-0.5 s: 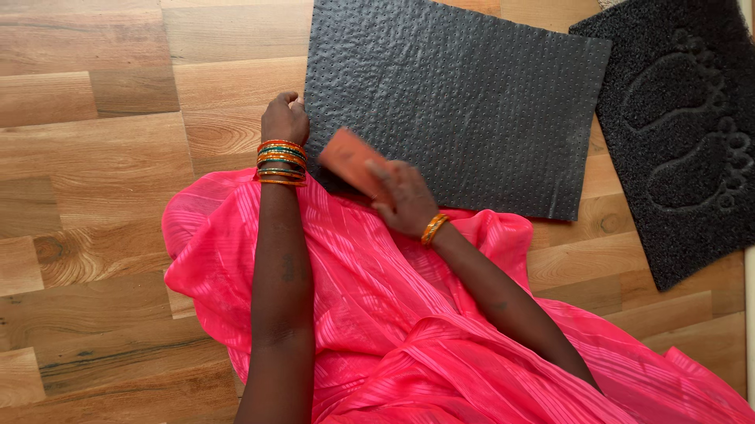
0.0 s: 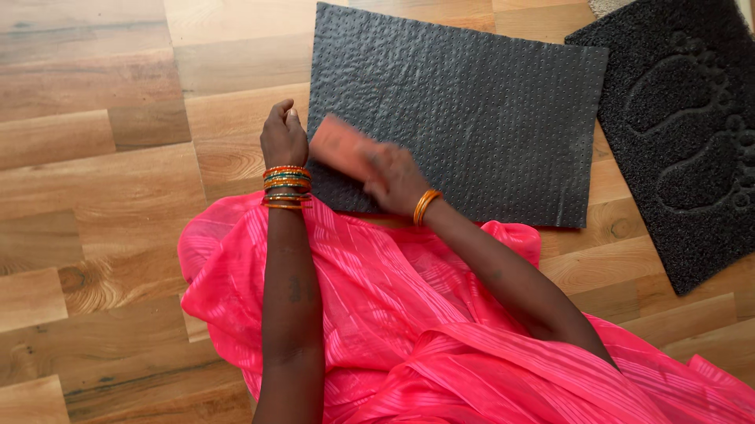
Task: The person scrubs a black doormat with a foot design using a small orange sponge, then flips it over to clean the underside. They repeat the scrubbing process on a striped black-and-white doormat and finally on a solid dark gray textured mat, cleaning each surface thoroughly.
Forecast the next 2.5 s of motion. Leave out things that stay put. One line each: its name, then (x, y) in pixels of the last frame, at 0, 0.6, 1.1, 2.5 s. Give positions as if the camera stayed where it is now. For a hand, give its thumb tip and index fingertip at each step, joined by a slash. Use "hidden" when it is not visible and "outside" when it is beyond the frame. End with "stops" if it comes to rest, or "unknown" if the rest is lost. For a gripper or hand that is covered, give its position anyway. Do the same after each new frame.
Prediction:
orange scrubbing sponge: (346, 148) (398, 30) (579, 146) (563, 142)
left hand: (290, 108)/(288, 101) (367, 154)/(342, 120) (374, 181)/(351, 125) (367, 197)/(355, 122)
right hand: (366, 186)/(360, 147) (396, 71)/(414, 25) (545, 170)/(594, 153) (534, 168)/(585, 154)

